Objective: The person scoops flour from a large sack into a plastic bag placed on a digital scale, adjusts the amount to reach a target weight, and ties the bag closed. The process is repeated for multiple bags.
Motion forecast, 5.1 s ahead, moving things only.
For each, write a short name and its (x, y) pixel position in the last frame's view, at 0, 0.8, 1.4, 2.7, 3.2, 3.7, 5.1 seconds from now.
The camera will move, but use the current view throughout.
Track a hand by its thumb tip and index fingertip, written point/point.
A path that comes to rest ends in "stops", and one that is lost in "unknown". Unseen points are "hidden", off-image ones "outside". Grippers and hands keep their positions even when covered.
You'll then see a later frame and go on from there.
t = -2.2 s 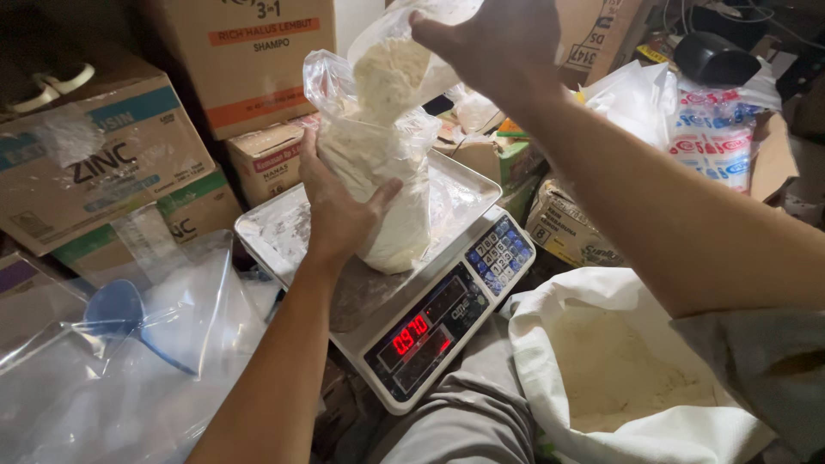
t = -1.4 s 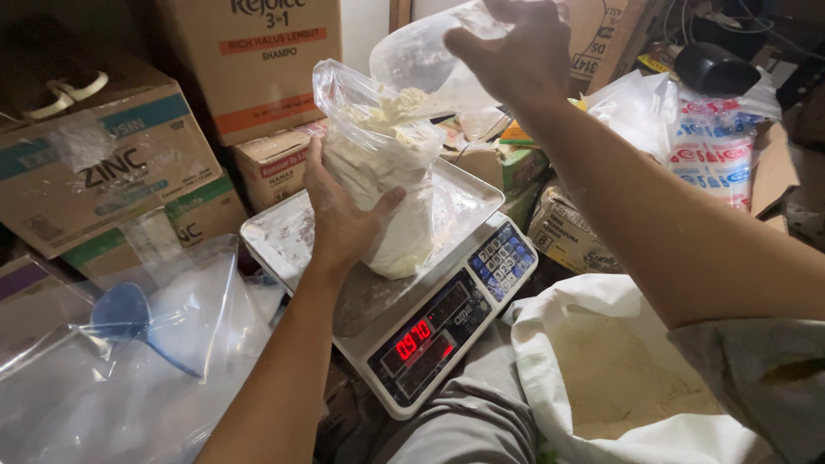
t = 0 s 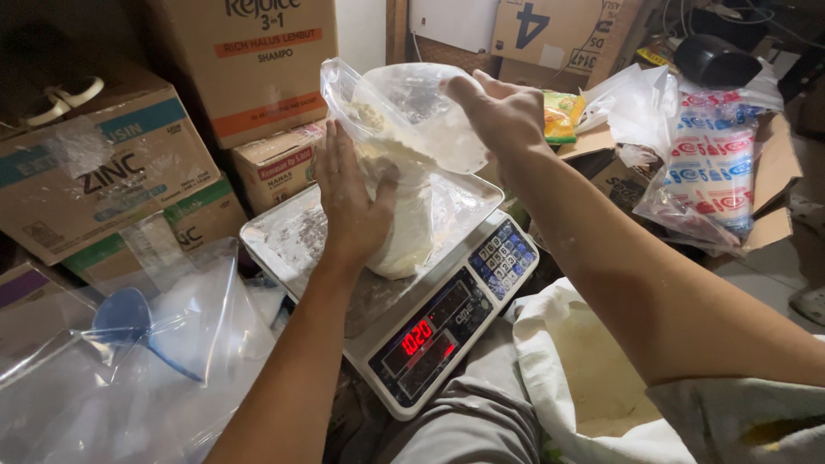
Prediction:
clear plastic bag of flour: (393, 200) (401, 184) (401, 184) (401, 184) (389, 187) (379, 179) (374, 195)
translucent plastic scoop: (425, 113) (549, 222) hidden hidden hidden hidden hidden
left hand: (396, 170)/(336, 126) (498, 286)/(465, 242) (607, 361)/(606, 314) (387, 131)/(353, 95) (364, 105)/(331, 102) (298, 49)/(291, 58) (369, 118)/(347, 100)
right hand: (451, 85)/(477, 79) (595, 206)/(596, 219) (657, 338)/(693, 329) (472, 137)/(467, 131) (421, 137)/(424, 132) (458, 49)/(458, 37) (399, 151)/(397, 142)

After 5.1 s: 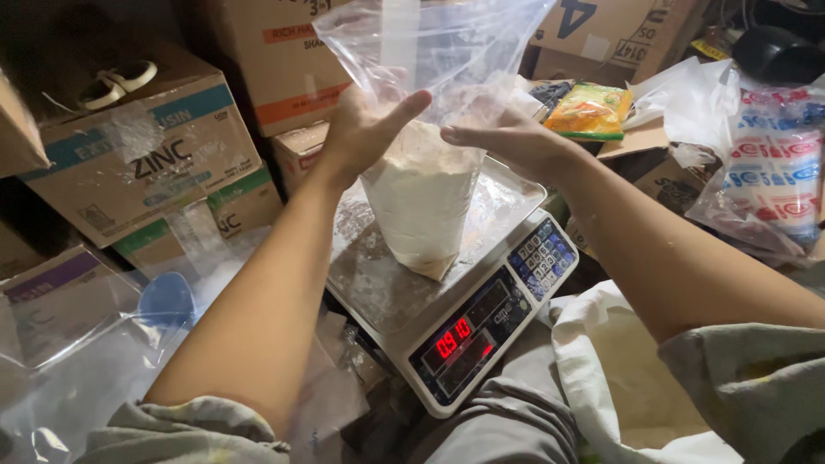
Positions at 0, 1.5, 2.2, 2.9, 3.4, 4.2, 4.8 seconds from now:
clear plastic bag of flour: (423, 180) (455, 213) (452, 216) (453, 214) (451, 211) (440, 235) (599, 118)
left hand: (426, 101)/(399, 81) (482, 126)/(480, 115) (472, 114)/(474, 143) (494, 126)/(497, 145) (470, 156)/(466, 156) (508, 142)/(496, 151) (489, 76)/(494, 80)
right hand: (452, 136)/(446, 126) (456, 25)/(464, 54) unknown

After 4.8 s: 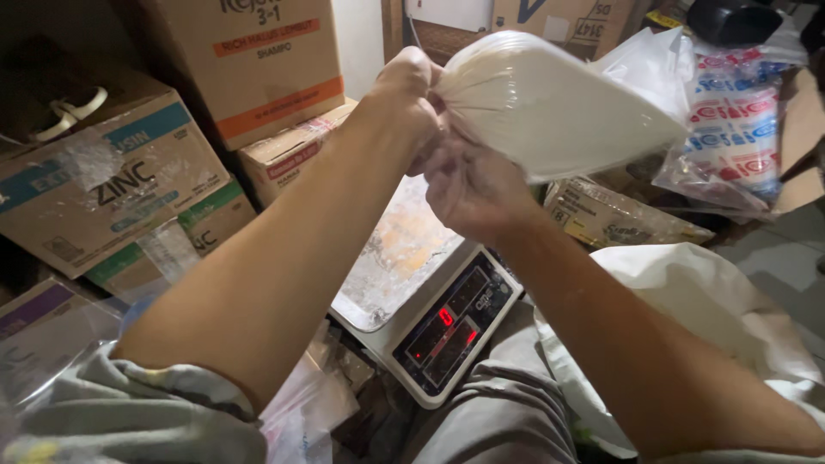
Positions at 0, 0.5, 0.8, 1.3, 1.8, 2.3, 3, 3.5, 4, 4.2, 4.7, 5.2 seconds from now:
clear plastic bag of flour: (554, 110) (444, 206) (435, 208) (444, 230) (448, 256) (440, 248) (436, 237) (432, 241) (432, 240) (438, 238) (434, 238) (422, 235)
left hand: (444, 80)/(450, 83) (426, 96)/(437, 91) (434, 130)/(430, 126) (439, 138)/(425, 143) (439, 159)/(456, 139) (418, 146)/(391, 120) (401, 153)/(373, 129) (395, 153)/(366, 130) (398, 154)/(395, 148) (415, 167)/(406, 152) (407, 153)/(405, 163) (403, 125)/(401, 132)
right hand: (460, 118)/(449, 129) (437, 111)/(437, 114) (448, 114)/(436, 126) (441, 114)/(435, 138) (435, 147)/(438, 136) (438, 147)/(454, 131) (427, 156)/(450, 133) (426, 147)/(461, 122) (441, 164)/(442, 125) (445, 166)/(448, 116) (427, 170)/(410, 146) (417, 144)/(428, 140)

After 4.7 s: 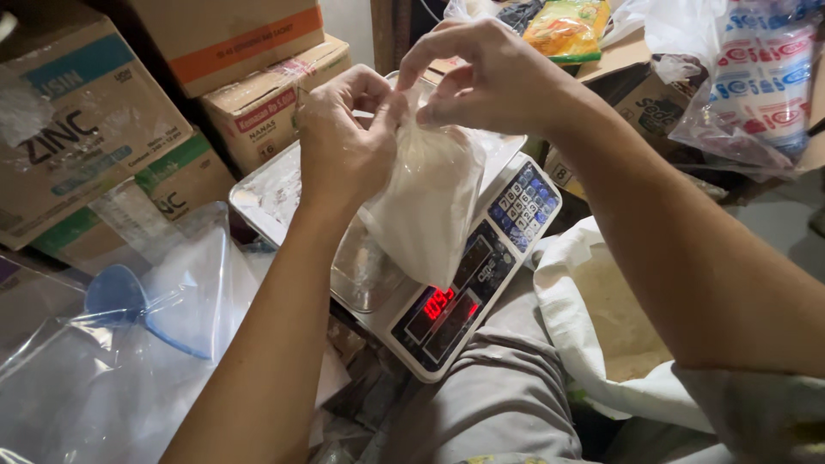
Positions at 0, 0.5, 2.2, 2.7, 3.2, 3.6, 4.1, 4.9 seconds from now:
clear plastic bag of flour: (428, 196) (414, 192) (399, 137) (403, 152) (413, 165) (419, 167) (416, 159) (405, 155)
left hand: (399, 92)/(396, 104) (394, 55)/(392, 63) (393, 19)/(379, 20) (398, 46)/(379, 42) (403, 79)/(406, 69) (405, 100)/(404, 82) (401, 99)/(403, 69) (386, 76)/(381, 66)
right hand: (422, 114)/(403, 82) (411, 81)/(424, 76) (402, 19)/(403, 34) (411, 35)/(412, 46) (401, 83)/(440, 109) (387, 76)/(440, 115) (395, 62)/(393, 101) (399, 98)/(403, 84)

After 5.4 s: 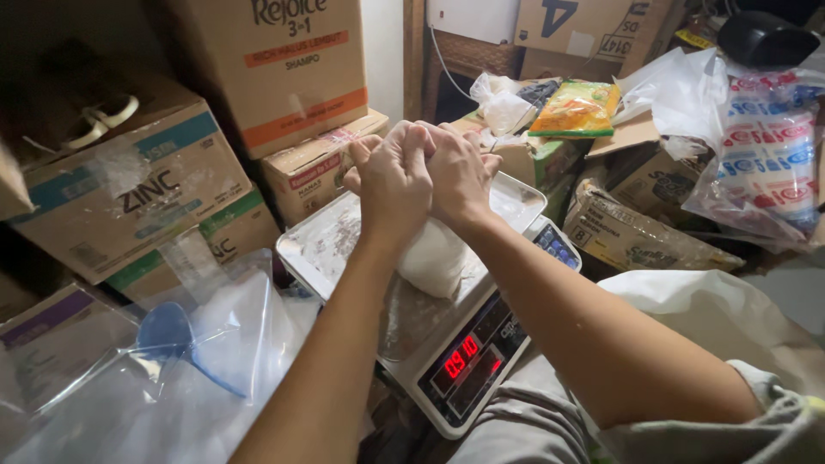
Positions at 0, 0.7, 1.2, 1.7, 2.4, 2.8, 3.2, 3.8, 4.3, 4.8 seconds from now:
clear plastic bag of flour: (436, 247) (435, 257) (443, 246) (412, 215) (427, 209) (541, 216) (770, 326) outside hidden outside
left hand: (420, 131)/(429, 153) (430, 147)/(440, 160) (417, 127)/(444, 152) (354, 204)/(366, 207) (384, 222)/(409, 219) (490, 216)/(493, 206) (675, 285)/(697, 293) outside outside outside
right hand: (407, 150)/(412, 144) (404, 151)/(415, 147) (419, 145)/(440, 143) (382, 164)/(441, 164) (444, 132)/(446, 142) (589, 135)/(598, 162) outside outside outside outside

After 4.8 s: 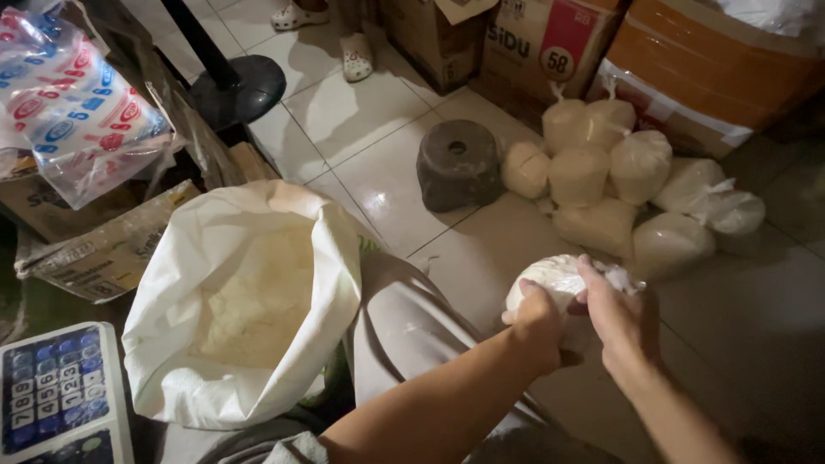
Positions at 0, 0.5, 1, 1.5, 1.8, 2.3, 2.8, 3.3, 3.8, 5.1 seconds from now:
clear plastic bag of flour: (561, 296) (656, 126) (606, 210) (606, 210) (606, 210) (606, 210) hidden hidden hidden hidden
left hand: (534, 275)/(551, 299) (592, 162)/(614, 172) (562, 181)/(589, 191) (570, 253)/(569, 236) (522, 244)/(524, 236) (448, 254)/(450, 251) (267, 313)/(301, 371) outside outside outside
right hand: (586, 258)/(585, 289) (736, 59)/(713, 73) (635, 119)/(627, 117) (618, 155)/(609, 143) (561, 199)/(556, 197) (485, 213)/(480, 211) (327, 259)/(324, 254) (203, 410)/(208, 413) outside outside

